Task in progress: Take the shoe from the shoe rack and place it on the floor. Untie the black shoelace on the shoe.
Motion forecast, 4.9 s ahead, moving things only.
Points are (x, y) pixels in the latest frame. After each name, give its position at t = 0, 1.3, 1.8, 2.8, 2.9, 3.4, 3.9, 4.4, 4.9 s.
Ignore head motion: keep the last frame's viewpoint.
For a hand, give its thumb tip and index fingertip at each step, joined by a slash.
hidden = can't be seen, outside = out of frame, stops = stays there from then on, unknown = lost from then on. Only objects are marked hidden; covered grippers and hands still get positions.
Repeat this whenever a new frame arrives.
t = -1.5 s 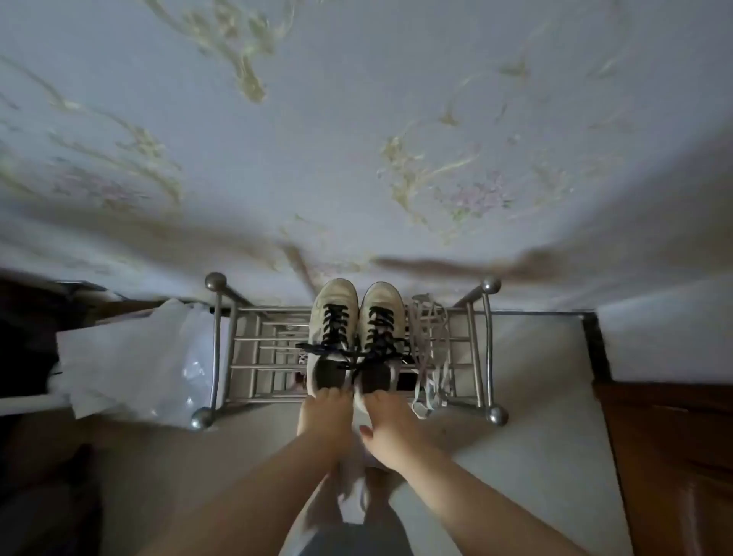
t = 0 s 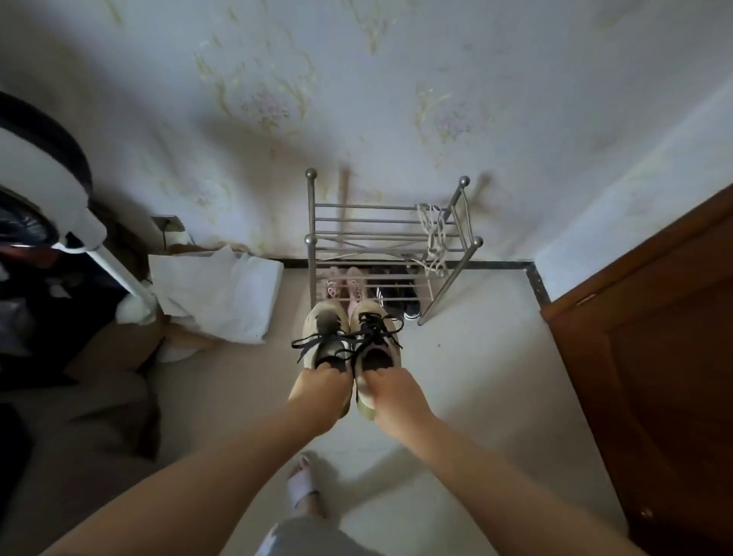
white sneaker with black laces: (328, 350) outside outside outside stops
white sneaker with black laces: (373, 349) outside outside outside stops
black shoelace: (324, 339) outside outside outside outside outside outside outside outside
left hand: (331, 388)/(339, 382) outside outside outside outside outside outside outside outside
right hand: (388, 428)/(378, 407) outside outside outside outside outside outside outside outside

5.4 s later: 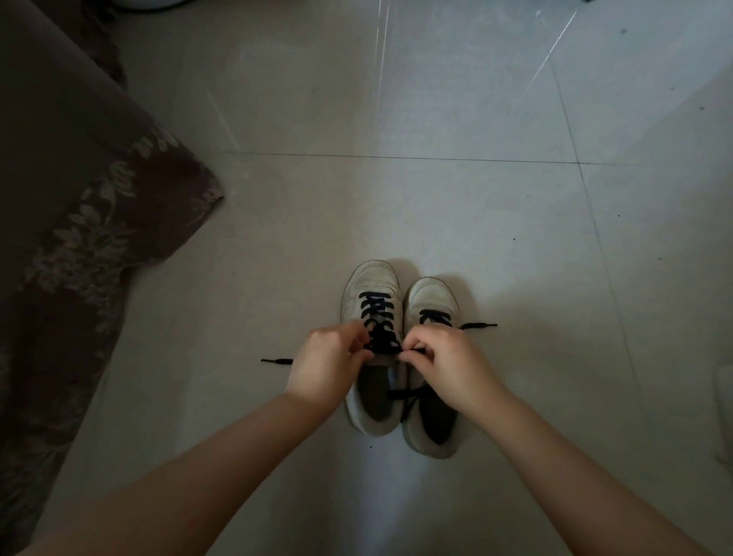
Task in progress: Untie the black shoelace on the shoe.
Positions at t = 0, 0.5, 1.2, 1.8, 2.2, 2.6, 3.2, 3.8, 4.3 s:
left hand: (367, 351)/(365, 340) (332, 343)/(326, 345) (364, 381)/(368, 363) (321, 329)/(329, 336) (361, 347)/(353, 335) (386, 393)/(370, 401) (364, 361)/(353, 355) (367, 360)/(356, 351) (363, 360)/(356, 358)
right hand: (399, 353)/(405, 351) (433, 379)/(444, 382) (395, 365)/(401, 358) (512, 306)/(509, 344) (383, 341)/(375, 333) (381, 352)/(367, 348) (387, 338)/(375, 340) (411, 309)/(408, 334) (419, 289)/(411, 293)

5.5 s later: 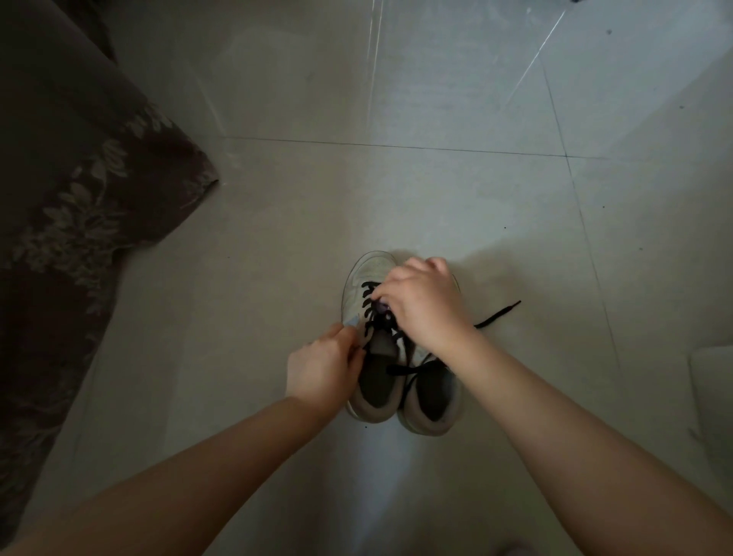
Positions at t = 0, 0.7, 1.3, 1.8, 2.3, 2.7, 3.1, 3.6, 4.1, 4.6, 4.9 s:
left hand: (362, 341)/(352, 341) (397, 347)/(392, 328) (353, 340)/(348, 335) (393, 339)/(380, 352) (384, 338)/(377, 349) (382, 337)/(374, 351) (381, 340)/(376, 356) (383, 343)/(380, 364) stops
right hand: (385, 304)/(373, 303) (418, 329)/(404, 325) (389, 331)/(394, 340) (392, 334)/(393, 336) (387, 337)/(389, 335) (382, 326)/(393, 327) (420, 304)/(423, 308) (381, 332)/(382, 331) (389, 330)/(395, 323) (441, 315)/(434, 310) (419, 335)/(413, 332)

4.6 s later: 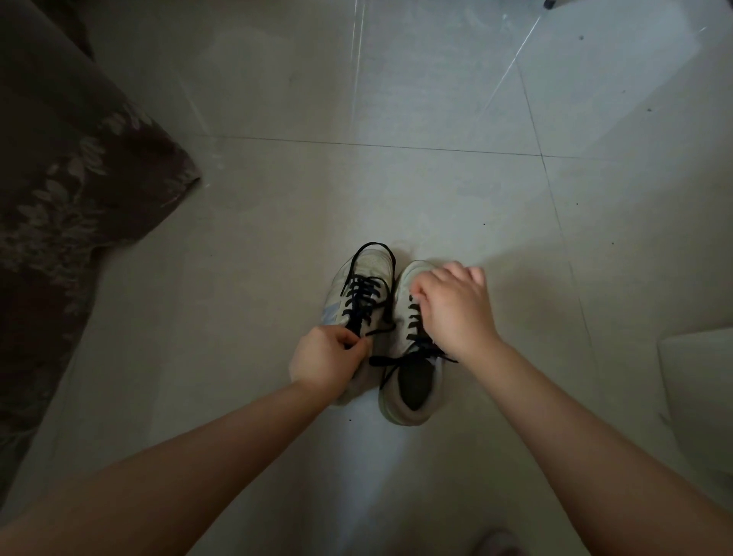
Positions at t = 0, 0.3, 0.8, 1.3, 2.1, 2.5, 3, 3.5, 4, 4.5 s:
white sneaker with black laces: (355, 321) (357, 320) (357, 320) (356, 325) (355, 329) stops
black shoelace: (364, 299) (365, 299) (366, 297) (361, 293) (360, 300) (361, 302) (357, 295) (351, 289) (362, 306) (352, 289)
left hand: (366, 336)/(363, 354) (370, 337)/(367, 354) (373, 336)/(370, 355) (349, 334)/(333, 320) (340, 327)/(332, 326) (338, 329)/(332, 330) (344, 331)/(336, 330) (355, 332)/(340, 328) stops
right hand: (422, 308)/(414, 302) (401, 327)/(394, 324) (390, 337)/(392, 331) (361, 317)/(357, 307) (369, 300)/(368, 297) (370, 292)/(362, 297) (378, 317)/(373, 318) (356, 321)/(347, 315) (385, 289)/(380, 302) (378, 337)/(370, 333)

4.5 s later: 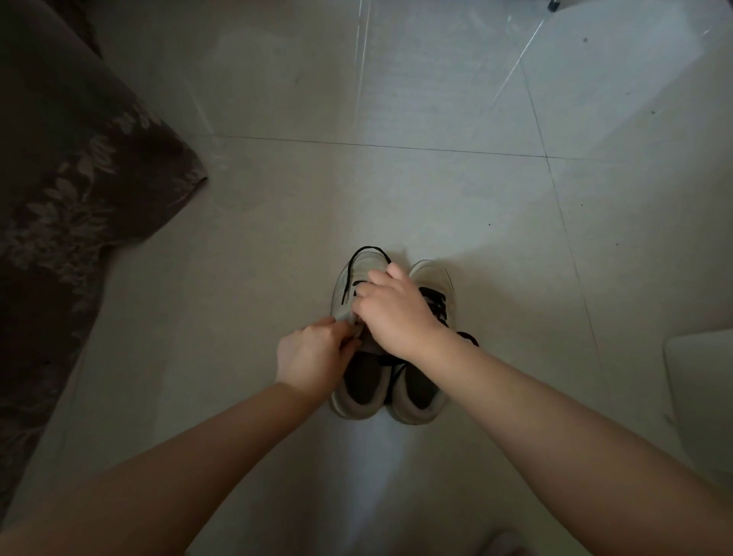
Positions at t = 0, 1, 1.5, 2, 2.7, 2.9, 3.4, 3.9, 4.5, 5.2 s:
black shoelace: (360, 288) (375, 304) (362, 296) (374, 298) (372, 298) (371, 299) (373, 298) (375, 295) stops
left hand: (358, 333)/(348, 331) (356, 329)/(349, 331) (355, 329)/(348, 329) (356, 334)/(352, 322) (381, 332)/(366, 357) (371, 333)/(369, 349) (371, 331)/(368, 349) (373, 328)/(365, 345) (367, 327)/(367, 334) (363, 327)/(363, 338)
right hand: (386, 336)/(378, 331) (418, 272)/(407, 267) (377, 300)/(367, 307) (395, 257)/(391, 233) (380, 316)/(377, 317) (387, 303)/(388, 305) (385, 308)/(379, 304) (379, 316)/(382, 321) (379, 308)/(377, 310) (397, 292)/(409, 307)

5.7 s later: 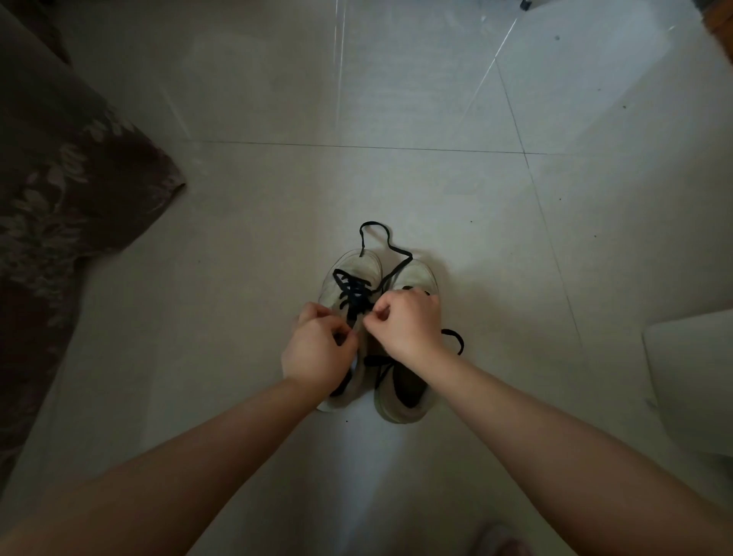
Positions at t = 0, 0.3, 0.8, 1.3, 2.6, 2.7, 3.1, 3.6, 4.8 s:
white sneaker with black laces: (348, 322) (347, 322) (346, 324) (347, 325) (345, 322) (345, 329) (341, 332) (349, 335) (346, 339)
black shoelace: (355, 295) (357, 295) (352, 296) (356, 297) (356, 300) (358, 302) (349, 300) (356, 303) (354, 330)
left hand: (352, 330)/(350, 338) (353, 327)/(352, 339) (354, 327)/(352, 337) (352, 329)/(349, 340) (365, 351)/(370, 343) (345, 338)/(344, 315) (327, 321)/(328, 311) (324, 323)/(331, 304) (338, 330)/(332, 336)
right hand: (367, 304)/(372, 311) (406, 287)/(411, 294) (358, 310)/(361, 300) (415, 308)/(423, 302) (377, 304)/(368, 316) (378, 304)/(367, 311) (339, 327)/(349, 313) (375, 338)/(366, 326) (358, 310)/(341, 297)

